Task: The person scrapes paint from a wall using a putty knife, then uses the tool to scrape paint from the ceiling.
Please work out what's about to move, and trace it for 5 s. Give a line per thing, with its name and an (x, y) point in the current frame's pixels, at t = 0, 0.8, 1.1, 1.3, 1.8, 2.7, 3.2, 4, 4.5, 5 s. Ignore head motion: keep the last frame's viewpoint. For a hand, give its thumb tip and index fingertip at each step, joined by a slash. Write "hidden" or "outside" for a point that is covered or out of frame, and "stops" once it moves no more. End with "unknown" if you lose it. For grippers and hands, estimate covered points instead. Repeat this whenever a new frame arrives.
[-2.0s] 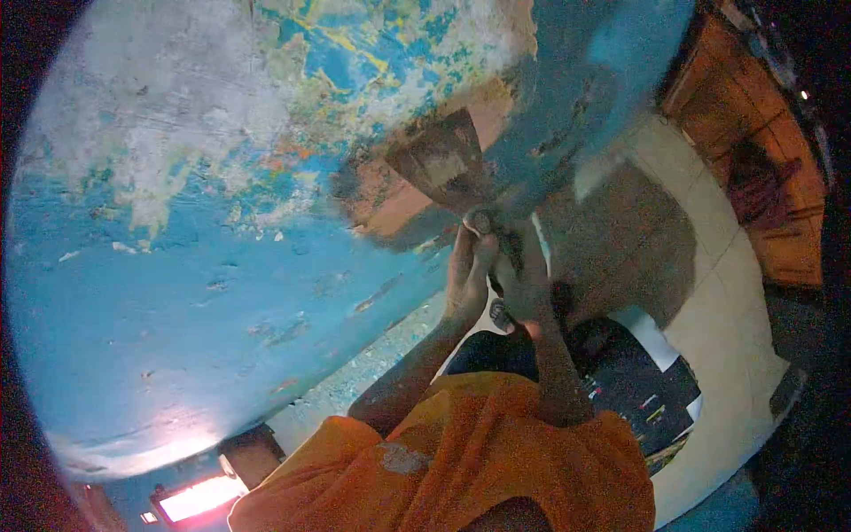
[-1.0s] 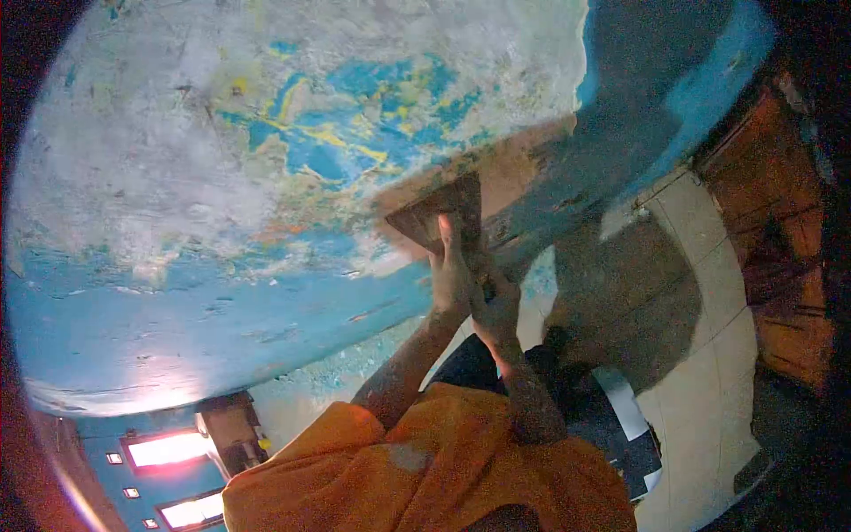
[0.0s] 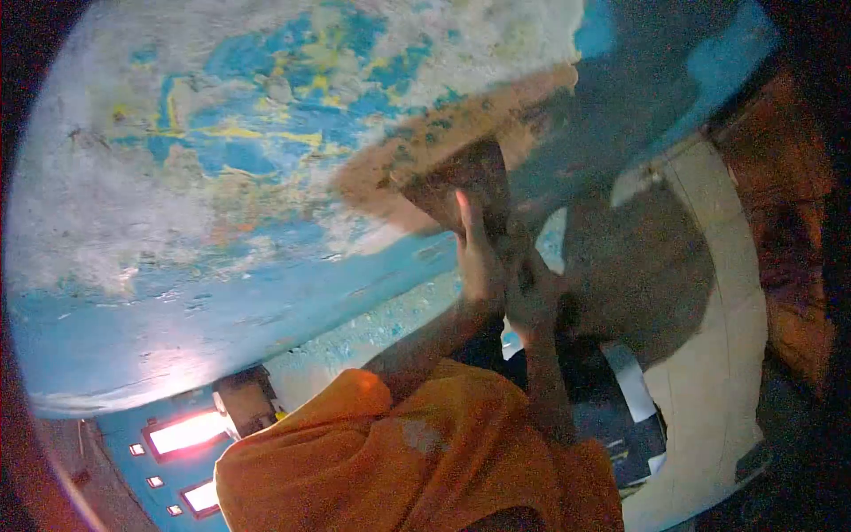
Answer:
wide metal putty knife with dark handle: (479, 213) (439, 170) (420, 153) (432, 191) (421, 201) (426, 208) (383, 191) (351, 252) (384, 245) (377, 211)
left hand: (484, 208)/(485, 194) (464, 195)/(442, 171) (419, 166)/(438, 150) (389, 182)/(446, 181) (370, 196)/(420, 184) (370, 196)/(433, 200) (257, 202)/(331, 191) (307, 237)/(357, 226) (352, 232)/(382, 233) (335, 203)/(387, 199)
right hand: (494, 255)/(500, 241) (481, 227)/(488, 212) (495, 230)/(479, 213) (471, 245)/(471, 223) (469, 249)/(471, 224) (486, 276)/(485, 257) (467, 239)/(457, 220) (408, 283)/(409, 263) (427, 285)/(426, 284) (425, 274)/(433, 258)

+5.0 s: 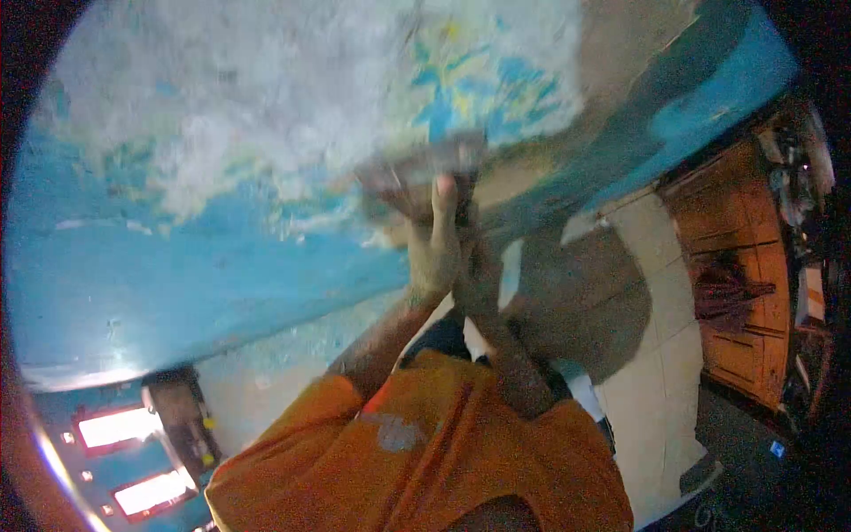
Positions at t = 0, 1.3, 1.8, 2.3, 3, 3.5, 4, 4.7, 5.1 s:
wide metal putty knife with dark handle: (440, 202) (527, 184) (566, 154) (519, 204) (549, 172) (530, 191) (514, 202) (538, 193) (556, 167)
left hand: (440, 184)/(461, 193) (543, 181)/(540, 187) (561, 194)/(571, 156) (542, 235)/(540, 212) (582, 194)/(563, 187) (565, 181)/(559, 190) (538, 225)/(528, 225) (506, 248)/(498, 233) (523, 234)/(515, 199)
right hand: (459, 262)/(462, 251) (532, 247)/(520, 233) (543, 220)/(542, 207) (538, 245)/(525, 237) (545, 232)/(528, 222) (526, 237)/(518, 228) (543, 267)/(520, 248) (517, 198)/(540, 175) (535, 179)/(573, 159)

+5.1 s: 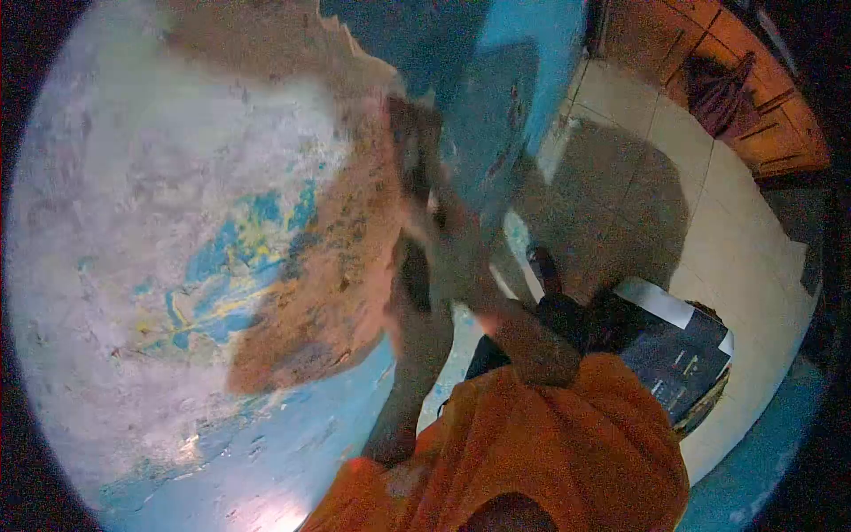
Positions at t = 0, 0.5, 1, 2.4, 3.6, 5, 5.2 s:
wide metal putty knife with dark handle: (418, 186) (406, 189) (410, 206) (398, 147) (414, 150) (437, 200) (439, 178)
left hand: (437, 280)/(411, 248) (442, 277)/(408, 243) (443, 292)/(408, 255) (442, 256)/(406, 221) (460, 266)/(432, 240) (476, 270)/(443, 232) (465, 270)/(436, 240)
right hand: (405, 220)/(428, 161) (398, 206)/(422, 139) (401, 221)/(421, 148) (359, 172)/(362, 124) (384, 161)/(398, 102) (432, 198)/(439, 166) (426, 187)/(427, 158)

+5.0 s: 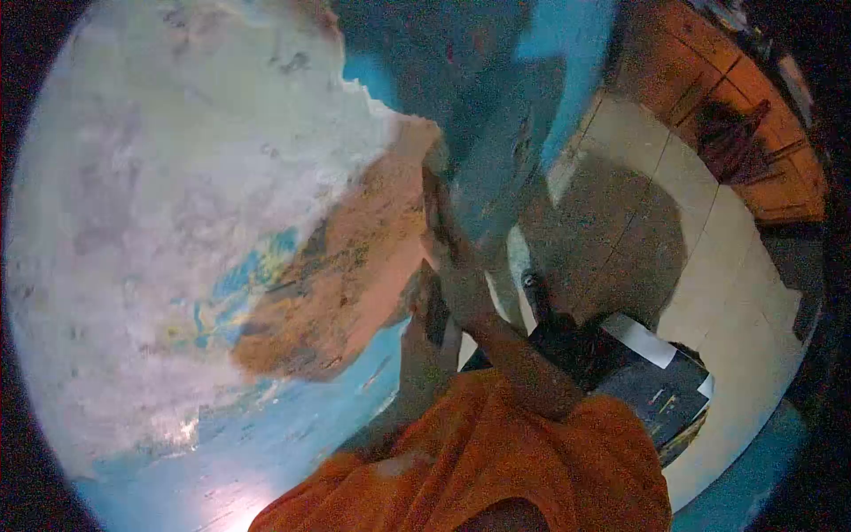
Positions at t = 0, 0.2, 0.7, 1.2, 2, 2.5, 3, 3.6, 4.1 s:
wide metal putty knife with dark handle: (436, 233) (440, 214) (450, 213) (442, 253) (443, 237) (446, 244) (435, 294) (439, 285) (450, 288)
left hand: (462, 301)/(437, 264) (453, 299)/(431, 268) (461, 282)/(443, 251) (463, 307)/(444, 276) (447, 313)/(432, 286) (451, 306)/(437, 276) (443, 327)/(423, 299) (442, 316)/(428, 294) (447, 324)/(439, 304)
right hand: (432, 229)/(442, 199) (427, 223)/(432, 193) (442, 201)/(460, 167) (446, 229)/(462, 196) (441, 248)/(455, 221) (440, 244)/(452, 223) (426, 277)/(435, 255) (440, 269)/(437, 259) (445, 268)/(436, 266)

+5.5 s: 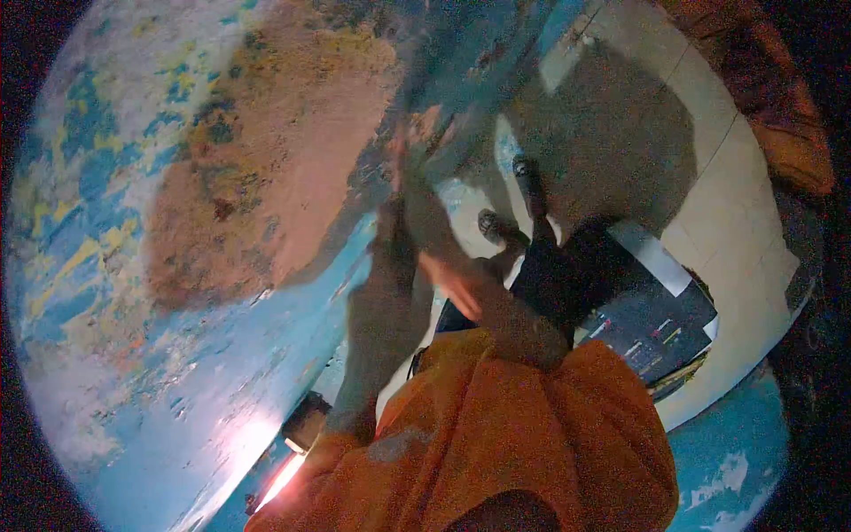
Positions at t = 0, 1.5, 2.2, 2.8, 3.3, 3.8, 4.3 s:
wide metal putty knife with dark handle: (396, 199) (370, 248) (446, 151) (444, 167) (417, 190) (437, 157) (450, 121)
left hand: (422, 253)/(411, 228) (390, 286)/(364, 254) (447, 192)/(438, 165) (461, 207)/(454, 185) (444, 248)/(437, 232) (454, 149)/(454, 140) (466, 106)/(476, 115)
right hand: (416, 159)/(399, 165) (374, 199)/(365, 189) (439, 141)/(425, 146) (443, 138)/(429, 140) (413, 166)/(417, 122) (458, 194)/(448, 182) (459, 174)/(467, 145)

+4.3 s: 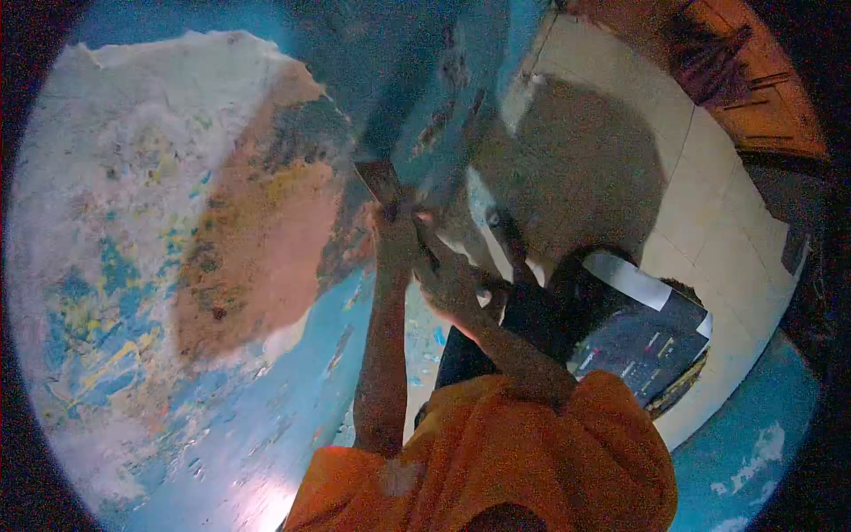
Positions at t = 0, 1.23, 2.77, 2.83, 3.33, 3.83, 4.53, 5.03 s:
wide metal putty knife with dark handle: (398, 206) (449, 151) (379, 253) (379, 255) (363, 281) (311, 273) (62, 422) hidden
left hand: (408, 191)/(420, 196) (393, 199)/(407, 190) (368, 250)/(383, 251) (374, 246)/(389, 246) (346, 284)/(373, 279) (303, 308)/(305, 273) unknown
right hand: (410, 253)/(417, 224) (436, 155)/(436, 142) (404, 297)/(404, 277) (399, 295)/(398, 273) (398, 308)/(388, 278) (370, 317)/(369, 289) (178, 459)/(136, 412) (158, 514)/(115, 490)

